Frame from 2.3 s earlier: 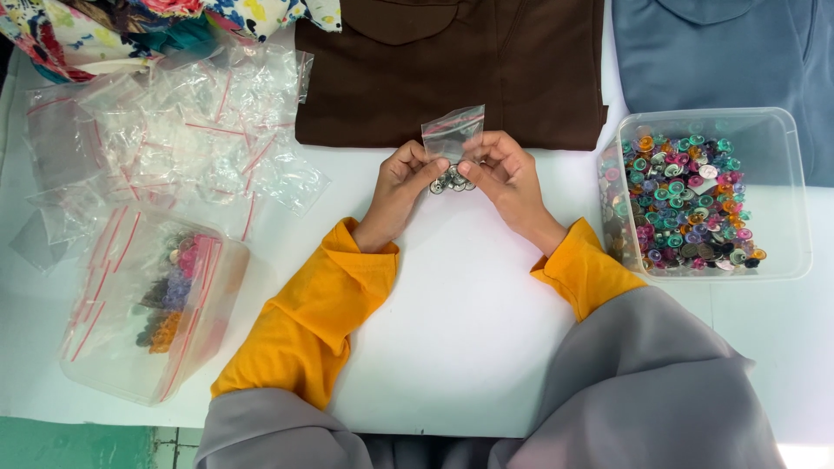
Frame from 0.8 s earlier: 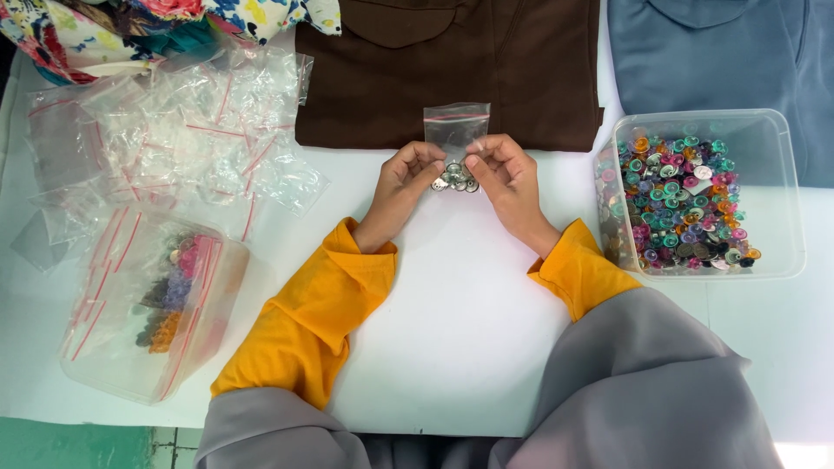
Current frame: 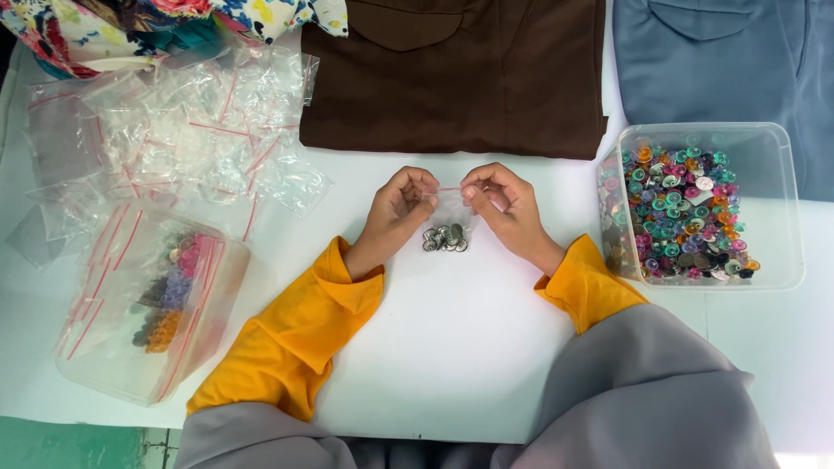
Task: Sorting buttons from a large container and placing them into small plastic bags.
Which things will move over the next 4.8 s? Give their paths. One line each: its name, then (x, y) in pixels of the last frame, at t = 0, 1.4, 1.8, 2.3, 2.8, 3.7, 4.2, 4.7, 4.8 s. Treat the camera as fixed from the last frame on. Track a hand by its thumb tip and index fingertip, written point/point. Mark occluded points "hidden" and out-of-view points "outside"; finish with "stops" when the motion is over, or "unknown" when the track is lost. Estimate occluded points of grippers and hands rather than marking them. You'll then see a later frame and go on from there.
small zip bag of silver buttons: (447, 221) (451, 217) (451, 224) (451, 210) (441, 197) (448, 170) (447, 179) (447, 189) (446, 190)
left hand: (433, 198)/(434, 184) (439, 187)/(438, 185) (447, 195)/(445, 192) (429, 177)/(429, 182) (414, 164)/(417, 154) (443, 200)/(447, 182) (454, 204)/(453, 187) (463, 206)/(453, 197) (461, 207)/(453, 198)
right hand: (468, 189)/(463, 184) (460, 186)/(465, 186) (455, 195)/(457, 192) (475, 177)/(473, 178) (449, 203)/(446, 195) (455, 205)/(458, 178) (455, 206)/(457, 195) stops

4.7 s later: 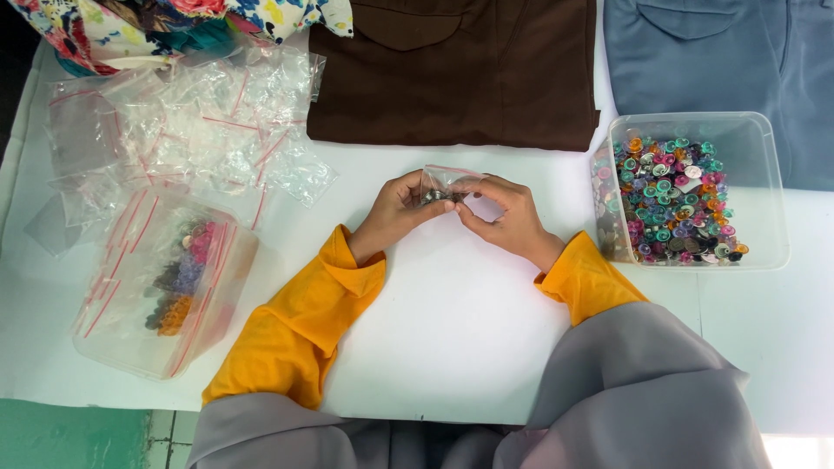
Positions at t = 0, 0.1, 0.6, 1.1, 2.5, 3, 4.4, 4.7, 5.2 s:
small zip bag of silver buttons: (446, 186) (444, 187) (444, 182) (431, 189) (444, 175) (460, 167) (137, 245) (196, 237) (190, 235)
left hand: (461, 203)/(451, 195) (459, 204)/(451, 195) (458, 204)/(450, 195) (449, 201)/(445, 194) (448, 186)/(447, 178) (441, 185)/(443, 179) (66, 291)/(56, 289) (140, 269)/(132, 264) (136, 263)/(116, 243)
right hand: (455, 205)/(454, 190) (455, 203)/(455, 190) (463, 195)/(456, 188) (453, 199)/(461, 177) (459, 191)/(455, 177) (465, 178)/(460, 175) (74, 251)/(54, 258) (151, 219)/(140, 219) (139, 216)/(127, 215)

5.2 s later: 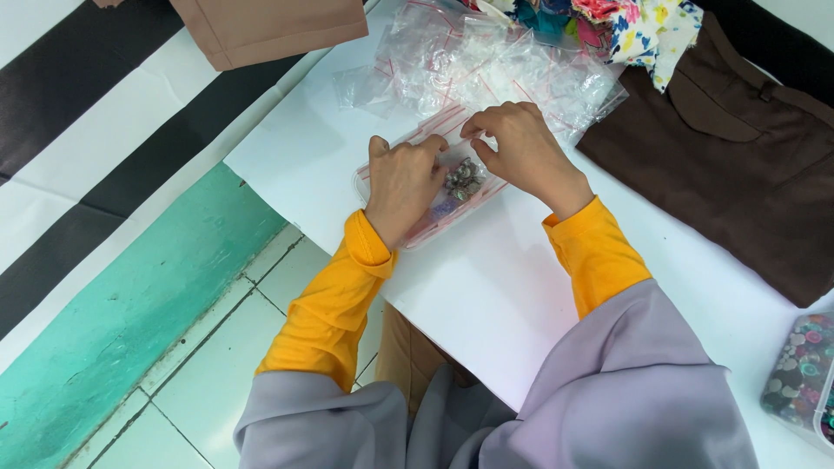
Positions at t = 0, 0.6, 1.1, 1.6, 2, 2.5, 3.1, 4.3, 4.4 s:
left hand: (436, 171)/(441, 150) (506, 261)/(511, 244) (548, 255)/(551, 245) (788, 372)/(828, 368) outside outside outside outside outside
right hand: (475, 144)/(468, 138) (517, 212)/(513, 210) (568, 256)/(573, 238) (810, 412)/(812, 400) outside outside outside outside outside

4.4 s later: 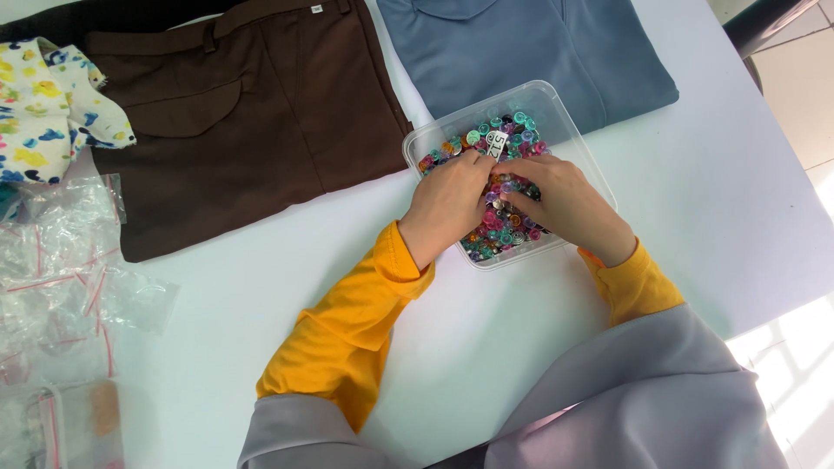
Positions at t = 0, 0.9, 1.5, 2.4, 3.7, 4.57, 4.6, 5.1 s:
left hand: (482, 196)/(490, 169) (497, 198)/(497, 163) (476, 167)/(491, 140) (479, 188)/(488, 184) (471, 192)/(489, 168) (465, 182)/(482, 161) (465, 183)/(482, 164) (474, 199)/(475, 193)
right hand: (510, 199)/(498, 173) (505, 199)/(498, 165) (529, 158)/(512, 150) (513, 182)/(502, 157) (513, 204)/(499, 190) (505, 202)/(486, 192) (506, 202)/(486, 193) (505, 196)/(493, 176)

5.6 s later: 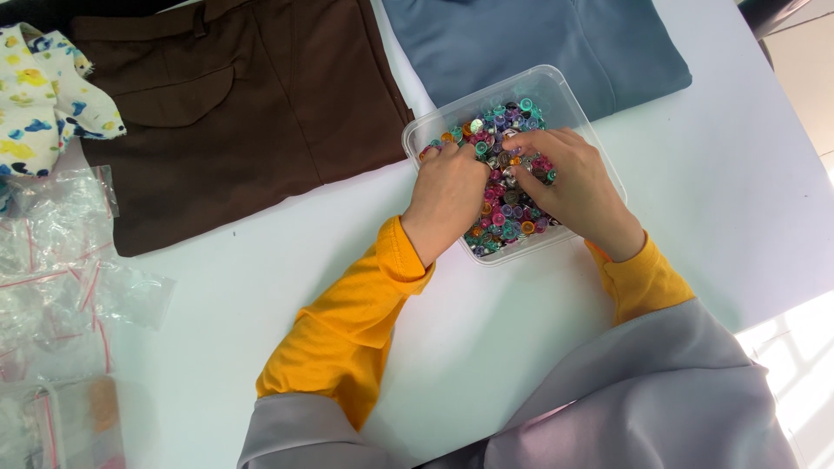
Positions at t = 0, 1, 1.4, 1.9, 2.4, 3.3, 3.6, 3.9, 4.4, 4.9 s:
small translucent purple button: hidden (499, 148) (373, 228) (332, 230) (337, 232) stops
small translucent purple button: hidden (531, 152) (444, 188) (360, 222) stops
left hand: (469, 185)/(475, 186) (504, 154)/(507, 137) (365, 231)/(361, 230) (314, 240)/(322, 228) (325, 250)/(324, 228) (327, 250)/(323, 237) (329, 252)/(315, 225) (389, 235)/(390, 214) (457, 161)/(459, 166) (462, 152)/(466, 141)
right hand: (515, 170)/(505, 148) (536, 158)/(528, 147) (395, 322)/(382, 324) (348, 234)/(335, 228) (348, 237)/(337, 223) (349, 241)/(338, 230) (348, 251)/(337, 236) (421, 238)/(396, 226) (474, 181)/(465, 155) (490, 145)/(478, 122)

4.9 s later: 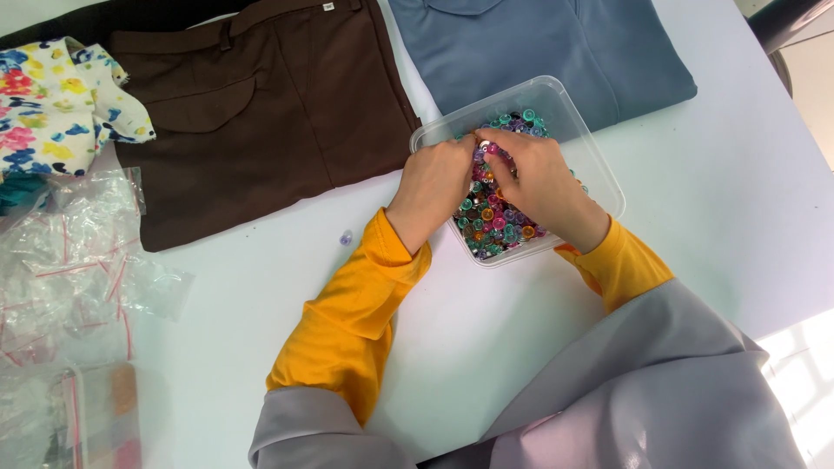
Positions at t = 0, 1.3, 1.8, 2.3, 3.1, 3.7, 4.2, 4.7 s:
small translucent purple button: hidden (478, 154) (456, 147) (406, 180) (332, 230) (274, 258) stops
small translucent purple button: hidden hidden (484, 142) (493, 146) (386, 308) (305, 254) (301, 252) (329, 242)
left hand: (463, 161)/(468, 151) (479, 163)/(473, 159) (448, 144)/(466, 146) (470, 188)/(465, 192) (332, 237)/(332, 229) (278, 262)/(279, 254) (274, 263)/(277, 254) (274, 262)/(276, 248)
right hand: (488, 155)/(477, 133) (496, 152)/(504, 125) (484, 143)/(494, 142) (494, 155)/(495, 143) (387, 311)/(374, 303) (304, 256)/(300, 253) (302, 257)/(295, 244) (329, 246)/(319, 235)

